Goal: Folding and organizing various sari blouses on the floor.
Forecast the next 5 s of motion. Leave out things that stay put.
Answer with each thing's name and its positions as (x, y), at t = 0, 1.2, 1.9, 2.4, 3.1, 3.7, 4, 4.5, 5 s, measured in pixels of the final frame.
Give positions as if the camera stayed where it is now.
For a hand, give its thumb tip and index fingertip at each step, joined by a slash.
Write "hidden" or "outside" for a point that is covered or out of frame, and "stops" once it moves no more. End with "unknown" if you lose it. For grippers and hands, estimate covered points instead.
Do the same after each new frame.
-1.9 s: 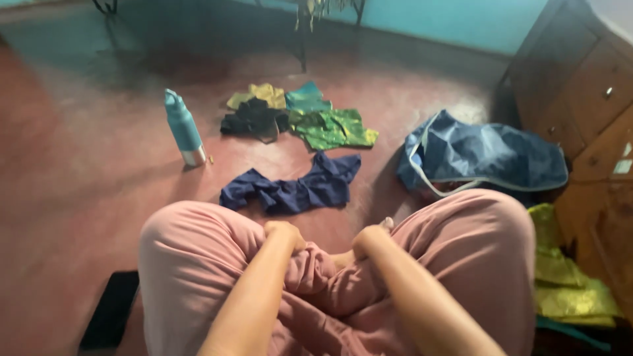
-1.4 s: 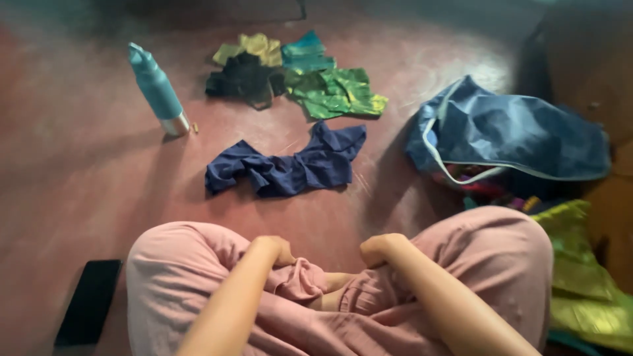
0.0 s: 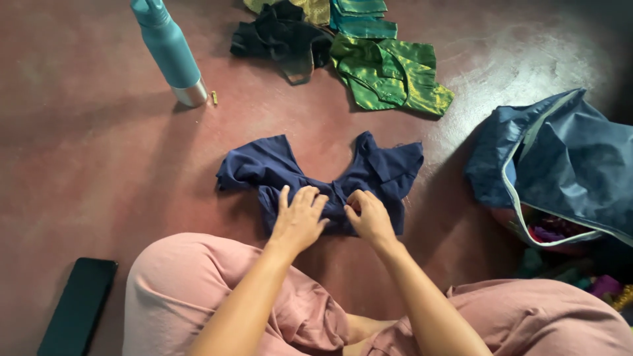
navy blue sari blouse: (328, 194) (326, 198) (330, 198) (330, 198) (330, 198) (330, 198) (330, 198) (330, 198) (337, 205)
left hand: (325, 220)/(321, 197) (331, 222)/(327, 206) (335, 238)/(325, 191) (334, 238)/(326, 191) (336, 238)/(326, 190) (337, 236)/(326, 189) (337, 236)/(326, 188) (338, 237)/(328, 188) (331, 248)/(321, 190)
right hand: (346, 209)/(351, 205) (336, 218)/(337, 212) (338, 212)/(339, 208) (337, 223)/(336, 221) (351, 216)/(345, 210) (337, 211)/(347, 209) (341, 212)/(350, 211) (360, 202)/(367, 200) (355, 232)/(374, 192)

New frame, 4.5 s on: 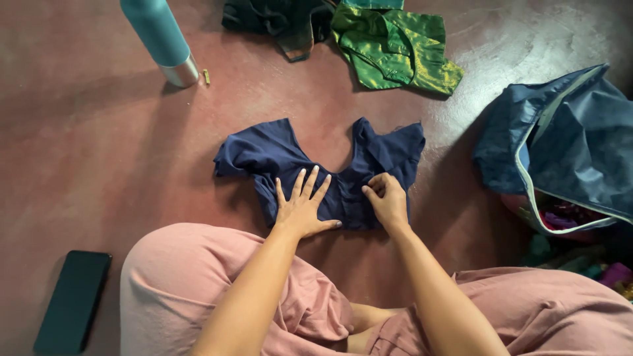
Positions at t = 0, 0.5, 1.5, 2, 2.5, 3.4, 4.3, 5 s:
navy blue sari blouse: (333, 185) (337, 193) (340, 197) (340, 197) (340, 197) (340, 197) (339, 197) (371, 222)
left hand: (338, 227)/(328, 175) (331, 237)/(320, 178) (342, 241)/(333, 183) (346, 241)/(333, 182) (341, 221)/(333, 181) (341, 225)/(335, 179) (257, 153)/(238, 144) (288, 121)/(288, 123)
right hand: (362, 189)/(369, 187) (357, 221)/(376, 178) (351, 213)/(353, 210) (350, 213)/(353, 209) (348, 208)/(350, 206) (343, 202)/(343, 205) (412, 161)/(414, 159) (443, 164)/(438, 156)

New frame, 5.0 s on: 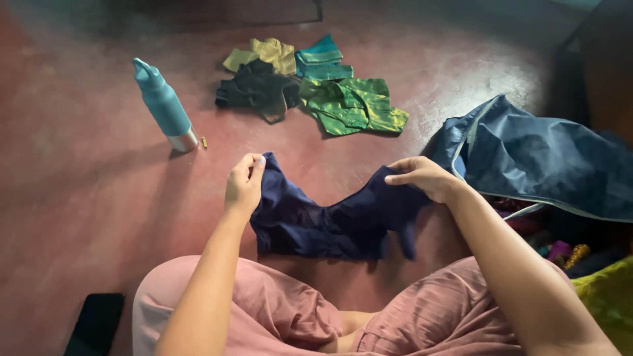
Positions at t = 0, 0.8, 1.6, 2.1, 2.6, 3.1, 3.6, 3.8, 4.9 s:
navy blue sari blouse: (331, 220) (335, 217) (336, 211) (351, 216) (342, 223) (342, 211) (361, 194) (363, 191) (355, 178)
left hand: (264, 159)/(265, 162) (295, 219)/(292, 200) (283, 135)/(292, 139) (336, 138)/(329, 135) (318, 217)/(308, 212) (320, 177)/(312, 179) (315, 173)/(321, 173) (318, 157)/(316, 167) (336, 123)/(340, 124)
right hand: (388, 176)/(386, 173) (372, 205)/(373, 195) (369, 160)/(365, 161) (349, 169)/(345, 171) (353, 211)/(350, 204) (355, 177)/(356, 174) (377, 147)/(379, 145) (381, 143)/(385, 140) (366, 140)/(362, 142)

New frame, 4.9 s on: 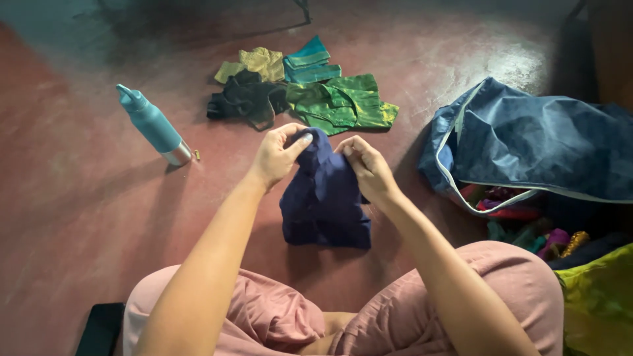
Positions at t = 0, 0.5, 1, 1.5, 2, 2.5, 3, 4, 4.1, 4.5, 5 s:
navy blue sari blouse: (324, 193) (327, 199) (333, 202) (335, 204) (329, 200) (326, 204) (312, 188) (254, 189) (260, 190) (298, 167) (314, 193)
left hand: (310, 138)/(315, 138) (321, 140)/(322, 136) (323, 138)/(309, 145) (333, 142)/(340, 155) (307, 135)/(313, 139) (318, 133)/(325, 137) (314, 135)/(315, 129) (236, 126)/(236, 119) (232, 123)/(230, 116) (235, 167)/(231, 158) (269, 232)/(255, 206)
right hand: (341, 152)/(338, 155) (334, 161)/(338, 156) (334, 152)/(339, 156) (332, 154)/(336, 156) (358, 160)/(343, 157) (331, 148)/(335, 139) (327, 139)/(332, 129) (288, 233)/(288, 218) (313, 209)/(311, 199) (371, 171)/(357, 162) (345, 245)/(345, 225)

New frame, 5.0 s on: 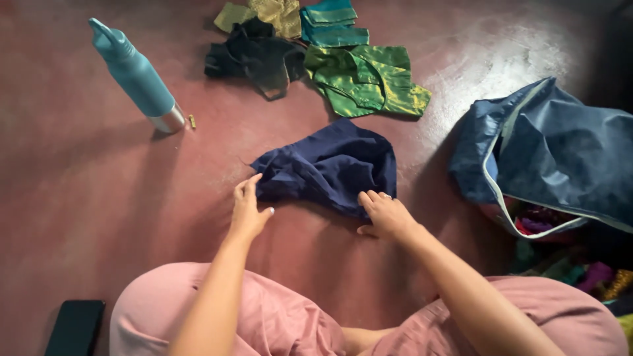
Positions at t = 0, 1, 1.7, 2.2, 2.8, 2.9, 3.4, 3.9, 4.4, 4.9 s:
navy blue sari blouse: (329, 168) (347, 172) (296, 142) (333, 159) (376, 120) (379, 89) (322, 223) (324, 226) (327, 232) (326, 215)
left hand: (273, 207)/(258, 176) (333, 75)/(324, 70) (365, 5)/outside (302, 80)/(293, 71) (263, 51)/(267, 48) (245, 38)/(253, 33) (252, 204)/(256, 205) (236, 188)/(222, 179) (239, 169)/(229, 154) (224, 164)/(212, 148)
right hand: (360, 231)/(362, 208) (375, 136)/(379, 95) (286, 156)/(299, 137) (404, 163)/(396, 164) (453, 111)/(451, 109) (482, 86)/(479, 79) (363, 272)/(347, 258) (391, 188)/(392, 185) (399, 160)/(413, 150) (437, 164)/(444, 152)

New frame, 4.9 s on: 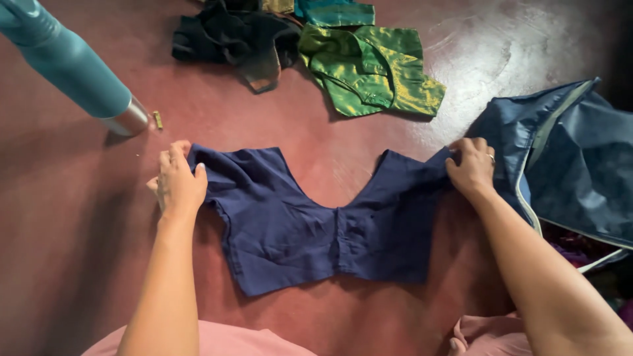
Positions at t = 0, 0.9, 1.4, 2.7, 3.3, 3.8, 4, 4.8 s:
navy blue sari blouse: (326, 222) (324, 222) (378, 215) (345, 219) (342, 234) (343, 260) (341, 247) (344, 281)
left hand: (202, 165)/(186, 145) (280, 154)/(283, 146) (340, 144)/(358, 137) (317, 102)/(343, 103) (298, 95)/(317, 115) (392, 149)/(388, 175) (366, 124)/(369, 156) (389, 164)/(385, 177)
right hand: (447, 161)/(456, 148) (397, 153)/(399, 144) (406, 179)/(402, 160) (399, 230)/(402, 206) (422, 270)/(413, 259) (390, 251)/(374, 243) (384, 245)/(362, 240) (379, 275)/(387, 213)

